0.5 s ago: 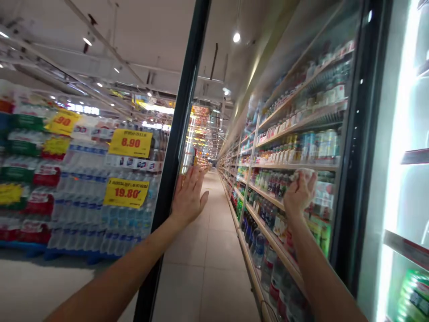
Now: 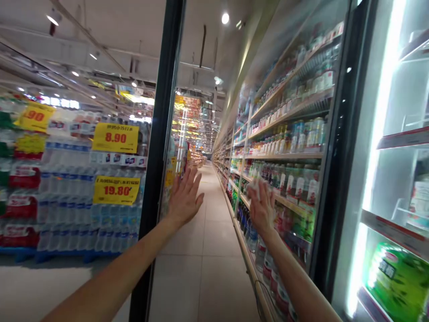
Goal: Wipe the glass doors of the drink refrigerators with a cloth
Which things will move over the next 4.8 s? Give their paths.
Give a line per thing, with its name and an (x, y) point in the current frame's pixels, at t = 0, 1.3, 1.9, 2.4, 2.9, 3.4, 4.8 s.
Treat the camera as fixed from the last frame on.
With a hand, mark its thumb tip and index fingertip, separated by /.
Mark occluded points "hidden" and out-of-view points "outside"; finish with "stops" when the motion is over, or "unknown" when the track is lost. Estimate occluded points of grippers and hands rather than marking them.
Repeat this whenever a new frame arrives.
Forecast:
white cleaning cloth: (255, 188) (278, 226) (267, 241) (239, 239) (221, 234) (197, 205) (233, 186)
left hand: (203, 193)/(203, 174) (223, 247)/(228, 230) (219, 261)/(226, 243) (193, 257)/(200, 237) (184, 250)/(187, 229) (167, 248)/(169, 227) (211, 203)/(213, 184)
right hand: (260, 198)/(256, 185) (272, 238)/(272, 224) (259, 253)/(263, 239) (239, 251)/(236, 236) (220, 244)/(213, 230) (195, 222)/(187, 213) (230, 193)/(226, 180)

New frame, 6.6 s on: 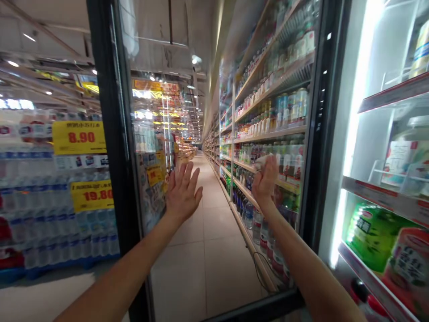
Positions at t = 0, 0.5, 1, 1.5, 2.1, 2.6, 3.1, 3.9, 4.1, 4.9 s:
white cleaning cloth: (264, 165) (241, 189) (248, 202) (258, 203) (233, 184) (231, 151) (244, 155) (219, 170) (178, 131) (183, 144)
left hand: (200, 188)/(200, 169) (199, 189)/(198, 171) (199, 190)/(199, 172) (199, 191)/(199, 172) (240, 206)/(246, 190) (241, 168)/(246, 157) (242, 167)/(255, 159) (213, 177)/(228, 171) (192, 163)/(203, 151) (186, 159)/(192, 145)
right hand: (259, 176)/(266, 160) (249, 195)/(248, 181) (255, 207)/(258, 193) (258, 214)/(263, 201) (241, 200)/(254, 185) (261, 185)/(270, 172) stops

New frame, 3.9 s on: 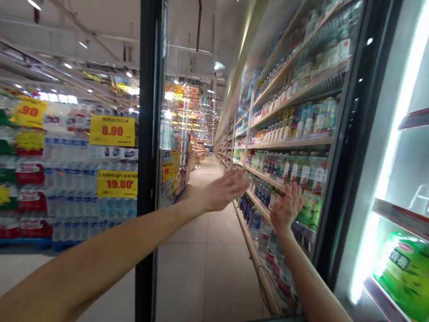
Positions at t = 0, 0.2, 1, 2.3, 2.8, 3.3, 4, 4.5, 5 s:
white cleaning cloth: (237, 174) (203, 133) (206, 145) (198, 168) (208, 184) (253, 205) (292, 188) (287, 227) (261, 199)
left hand: (230, 181)/(246, 177) (212, 165)/(223, 154) (206, 161)/(214, 147) (195, 197)/(209, 189) (207, 204)/(222, 199) (254, 212)/(265, 208) (294, 207)/(300, 202) (289, 234)/(295, 231) (261, 214)/(273, 208)
right hand: (279, 198)/(287, 185) (279, 198)/(287, 185) (279, 198)/(286, 185) (259, 206)/(262, 192) (264, 209)/(267, 193) (281, 214)/(287, 199) (319, 228)/(328, 213) (320, 229)/(329, 215) (296, 224)/(304, 209)

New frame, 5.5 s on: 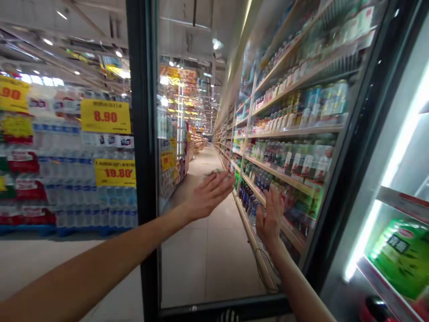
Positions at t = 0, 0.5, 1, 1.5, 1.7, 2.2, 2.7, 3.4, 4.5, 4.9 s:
white cleaning cloth: (218, 178) (187, 218) (183, 213) (194, 199) (185, 199) (213, 232) (225, 228) (267, 230) (238, 224) (259, 221)
left hand: (220, 207)/(234, 200) (190, 224)/(203, 216) (189, 228)/(202, 219) (191, 225)/(188, 211) (186, 234)/(180, 216) (194, 245)/(193, 228) stops
right hand: (259, 208)/(265, 192) (232, 215)/(235, 198) (221, 230)/(220, 211) (190, 227)/(188, 208) (186, 213)/(184, 200) (221, 234)/(214, 223) (231, 235)/(225, 223) (253, 237)/(260, 224) (241, 234)/(239, 221) (253, 230)/(256, 216)

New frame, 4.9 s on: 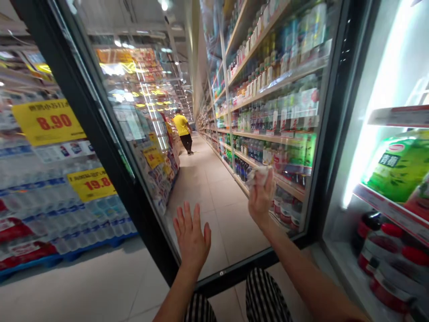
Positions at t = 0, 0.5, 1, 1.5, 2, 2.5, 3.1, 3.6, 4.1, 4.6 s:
white cleaning cloth: (259, 177) (236, 178) (231, 180) (266, 169) (250, 169) (234, 185) (270, 163) (248, 158) (232, 168) (195, 208)
left hand: (204, 222)/(197, 205) (203, 223)/(197, 205) (210, 218)/(209, 199) (212, 210)/(212, 192) (213, 209)/(212, 191) (212, 210)/(212, 191) (199, 217)/(191, 198) (185, 225)/(178, 205) (186, 226)/(179, 206) (181, 235)/(175, 214)
right hand: (256, 188)/(256, 173) (240, 190)/(235, 176) (240, 188)/(233, 177) (267, 179)/(267, 165) (256, 180)/(250, 169) (243, 191)/(234, 181) (255, 179)/(258, 164) (234, 177)/(234, 160) (230, 185)/(223, 172) (201, 215)/(190, 210)

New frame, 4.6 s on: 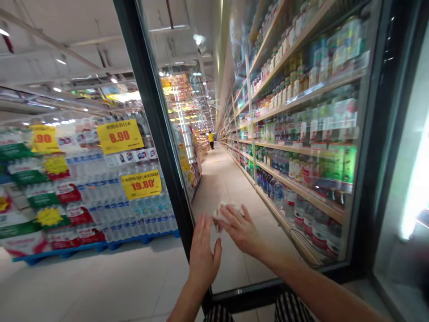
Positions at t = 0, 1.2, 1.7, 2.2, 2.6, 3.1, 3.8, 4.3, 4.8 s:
white cleaning cloth: (225, 215) (253, 190) (272, 209) (281, 210) (298, 206) (325, 199) (320, 160) (288, 159) (266, 170)
left hand: (213, 237)/(210, 217) (226, 220)/(220, 199) (234, 225)/(231, 205) (255, 221)/(257, 203) (260, 218)/(262, 200) (259, 218)/(263, 200) (261, 218)/(263, 200) (245, 199)/(242, 178) (245, 200)/(242, 180)
right hand: (231, 222)/(222, 215) (258, 204)/(248, 194) (276, 215)/(266, 202) (281, 214)/(274, 202) (297, 213)/(291, 199) (322, 202)/(324, 187) (320, 173)/(323, 157) (297, 172)/(291, 158) (278, 178)/(269, 168)

